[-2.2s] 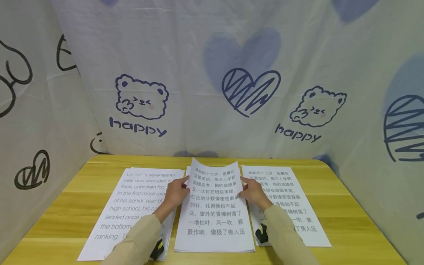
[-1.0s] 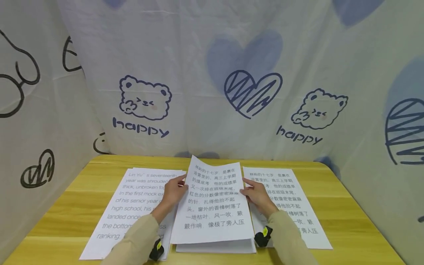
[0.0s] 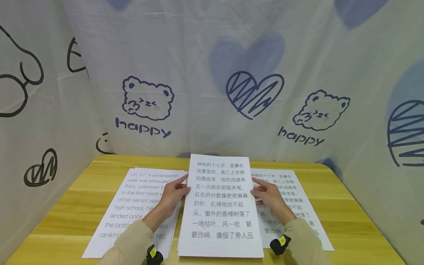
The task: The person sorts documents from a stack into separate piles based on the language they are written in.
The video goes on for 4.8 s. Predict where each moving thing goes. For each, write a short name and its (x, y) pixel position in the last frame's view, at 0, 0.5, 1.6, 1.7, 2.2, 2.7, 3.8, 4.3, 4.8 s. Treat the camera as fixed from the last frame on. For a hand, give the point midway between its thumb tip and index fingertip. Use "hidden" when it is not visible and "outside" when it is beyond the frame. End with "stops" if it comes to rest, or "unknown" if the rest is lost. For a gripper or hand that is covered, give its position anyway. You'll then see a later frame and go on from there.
white sheet with Chinese text: (221, 202) (234, 201) (260, 192) (265, 192) (278, 200) (280, 204) stops
left hand: (190, 179) (200, 178) (226, 172) (230, 172) (243, 180) (247, 184) (240, 179) (224, 177) (205, 178)
right hand: (248, 182) (258, 180) (280, 174) (283, 175) (297, 180) (298, 185) (291, 179) (267, 178) (250, 183)

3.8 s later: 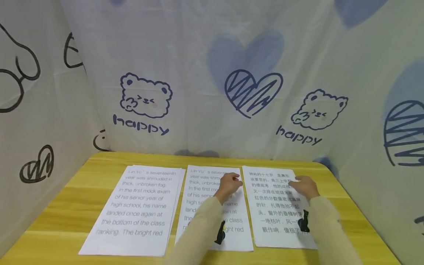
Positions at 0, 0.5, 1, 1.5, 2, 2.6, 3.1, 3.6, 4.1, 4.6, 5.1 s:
white sheet with English text: (214, 205) (214, 205) (214, 205) (214, 205) (214, 205) (214, 205) (214, 205) (214, 204) (214, 201) (214, 198) (215, 194)
left hand: (238, 177) (222, 176) (203, 176) (187, 181) (184, 186) (185, 189) (188, 191) (189, 184) (188, 180) (186, 177) (186, 175)
right hand: (289, 178) (265, 177) (247, 181) (242, 182) (241, 186) (240, 188) (240, 187) (239, 185) (241, 184) (242, 180) (244, 179)

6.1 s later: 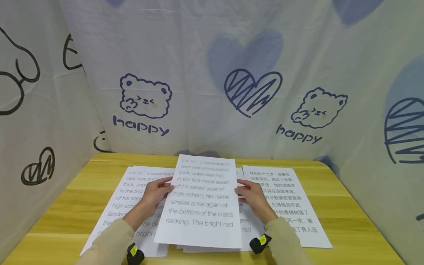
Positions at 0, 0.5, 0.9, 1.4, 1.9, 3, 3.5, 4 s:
white sheet with English text: (202, 198) (183, 200) (167, 203) (150, 204) (143, 206) stops
left hand: (174, 179) (155, 183) (140, 184) (123, 185) (118, 184) (114, 184) (136, 179) (179, 180)
right hand: (233, 182) (215, 181) (201, 183) (186, 184) (180, 186) (180, 185) (217, 177) (248, 181)

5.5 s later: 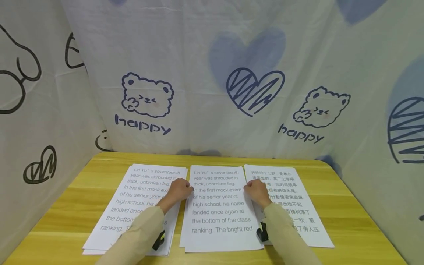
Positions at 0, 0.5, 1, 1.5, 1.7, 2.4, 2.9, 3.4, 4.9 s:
white sheet with English text: (220, 205) (218, 201) (218, 197) (218, 190) (216, 189) (202, 195) (185, 197) (164, 195) (146, 205)
left hand: (192, 188) (191, 178) (190, 176) (188, 173) (187, 172) (173, 176) (156, 176) (138, 177) (122, 184)
right hand: (244, 185) (242, 182) (242, 179) (244, 176) (244, 175) (232, 179) (216, 181) (199, 177) (181, 186)

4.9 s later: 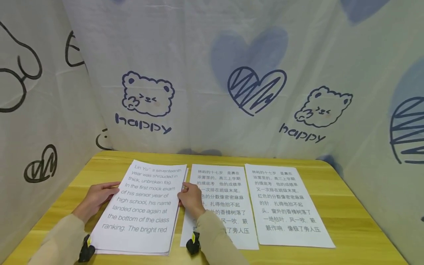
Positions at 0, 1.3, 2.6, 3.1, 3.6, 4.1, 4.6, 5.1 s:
left hand: (122, 183) (123, 185) (185, 182) (191, 182) (189, 186) (189, 189) (192, 188) (189, 181)
right hand: (182, 185) (181, 189) (238, 180) (245, 187) (245, 188) (243, 186) stops

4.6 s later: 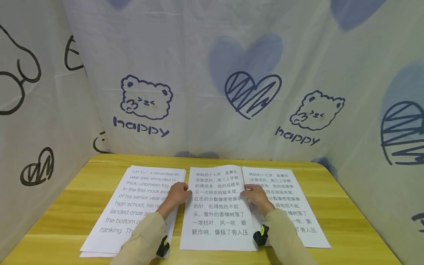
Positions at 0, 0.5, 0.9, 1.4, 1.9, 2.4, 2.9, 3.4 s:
white sheet with Chinese text: (217, 205) (215, 204) (215, 202) (222, 198) (238, 190) (255, 195) (268, 200) (276, 201)
left hand: (190, 190) (187, 183) (185, 183) (191, 180) (206, 176) (222, 178) (234, 184) (240, 190)
right hand: (241, 187) (240, 185) (240, 186) (246, 179) (260, 173) (276, 179) (290, 183) (296, 184)

